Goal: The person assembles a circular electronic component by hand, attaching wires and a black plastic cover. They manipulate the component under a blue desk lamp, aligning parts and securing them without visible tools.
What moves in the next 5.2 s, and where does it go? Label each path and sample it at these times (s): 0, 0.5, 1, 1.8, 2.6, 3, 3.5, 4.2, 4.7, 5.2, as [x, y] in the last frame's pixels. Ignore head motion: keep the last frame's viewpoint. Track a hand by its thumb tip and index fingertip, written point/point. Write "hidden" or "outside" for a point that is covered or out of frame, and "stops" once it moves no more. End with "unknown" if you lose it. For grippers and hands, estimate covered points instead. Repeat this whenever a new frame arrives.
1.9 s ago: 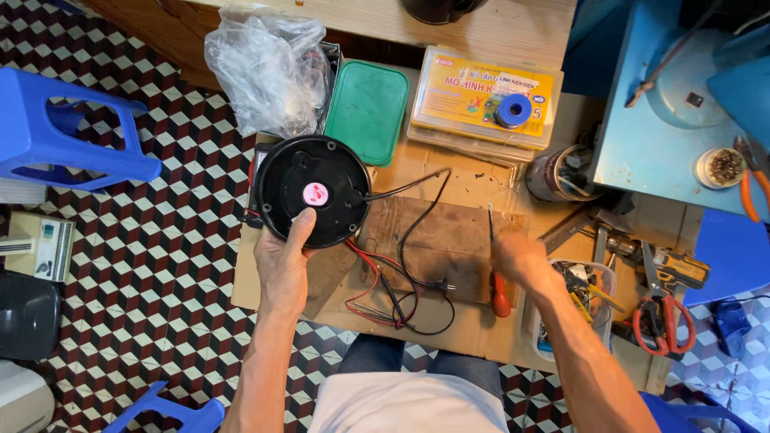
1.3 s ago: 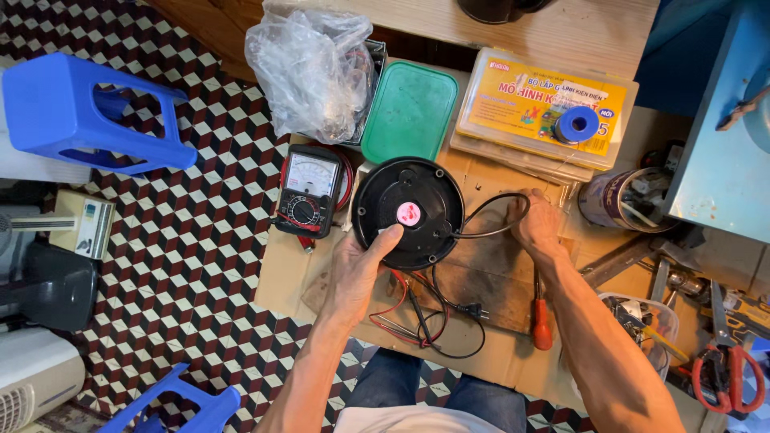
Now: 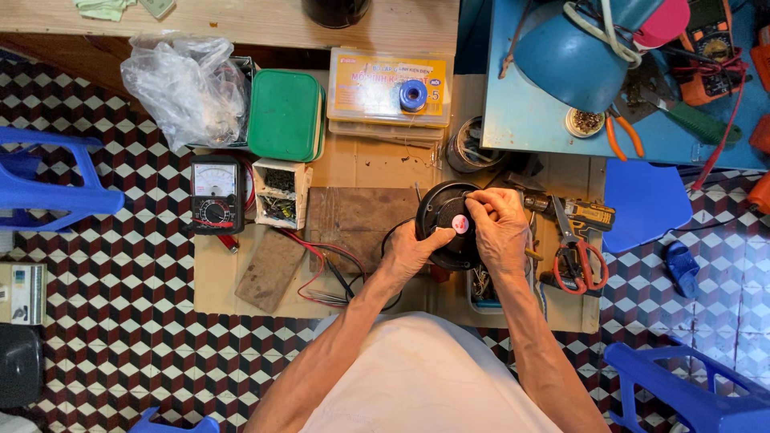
round black kettle base with power cord: [457, 224] [452, 218] [435, 222] [354, 229] [343, 240] [345, 239] [342, 224] [367, 217] stops
left hand: [448, 233]/[448, 231] [446, 235]/[446, 230] [427, 239]/[429, 230] [348, 248]/[350, 233] [335, 257]/[339, 247] [337, 256]/[341, 247] [333, 240]/[338, 232] [362, 236]/[364, 230] [368, 233]/[373, 227] [366, 231]/[370, 225]
right hand: [469, 200]/[472, 196] [464, 201]/[461, 186] [448, 214]/[442, 197] [388, 186]/[384, 175] [395, 158]/[399, 156] [386, 162]/[387, 155] [405, 171]/[409, 170] [395, 228]/[396, 230] [406, 224]/[403, 218] [400, 240]/[391, 222]

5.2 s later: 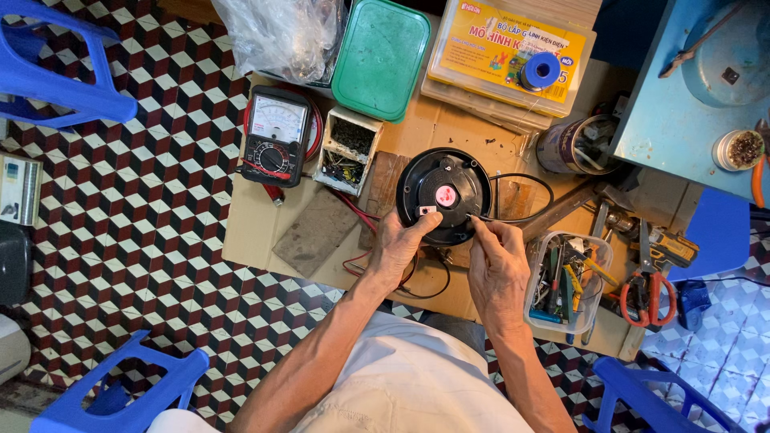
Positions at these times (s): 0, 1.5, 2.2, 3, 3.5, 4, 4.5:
round black kettle base with power cord: [444, 196] [463, 195] [464, 197] [465, 197] [466, 197] [454, 192] [424, 211]
left hand: [437, 217]/[440, 209] [455, 218]/[454, 209] [456, 220]/[455, 213] [457, 219]/[455, 202] [458, 218]/[454, 202] [443, 208]/[444, 201] [409, 221]/[413, 212]
right hand: [478, 240]/[475, 217] [491, 227]/[497, 215] [484, 226]/[490, 223] [488, 226]/[495, 223] [485, 227]/[492, 223] [470, 237]/[476, 215] [469, 188]/[460, 180]

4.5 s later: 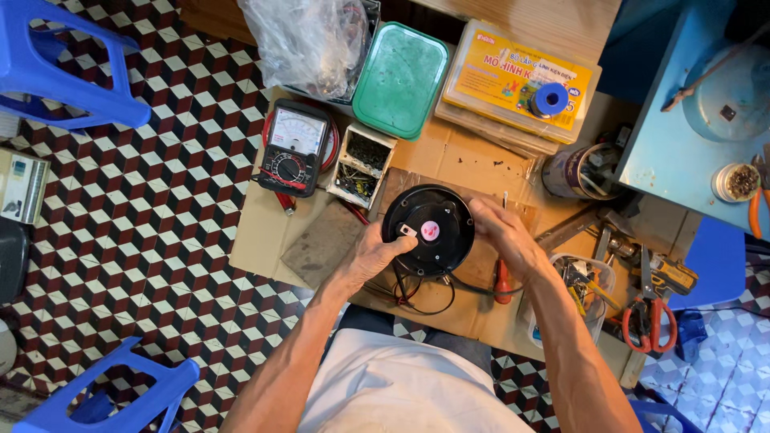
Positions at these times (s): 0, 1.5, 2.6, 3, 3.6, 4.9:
round black kettle base with power cord: [428, 230] [427, 206] [555, 262] [581, 272] [510, 232] [585, 267]
red-handled scissors: [647, 306] [647, 306] [647, 306] [647, 306] [620, 293] [600, 339]
yellow and black cordless drill: [668, 274] [668, 274] [668, 274] [668, 274] [668, 274] [668, 294]
left hand: [414, 239]/[418, 231] [416, 212]/[416, 200] [551, 264]/[543, 254] [572, 274]/[567, 262] [500, 245]/[491, 220] [578, 273]/[567, 254]
right hand: [473, 210]/[463, 202] [453, 177]/[456, 170] [573, 280]/[593, 258] [613, 290]/[621, 261] [598, 313]/[627, 303] [622, 307]/[629, 301]

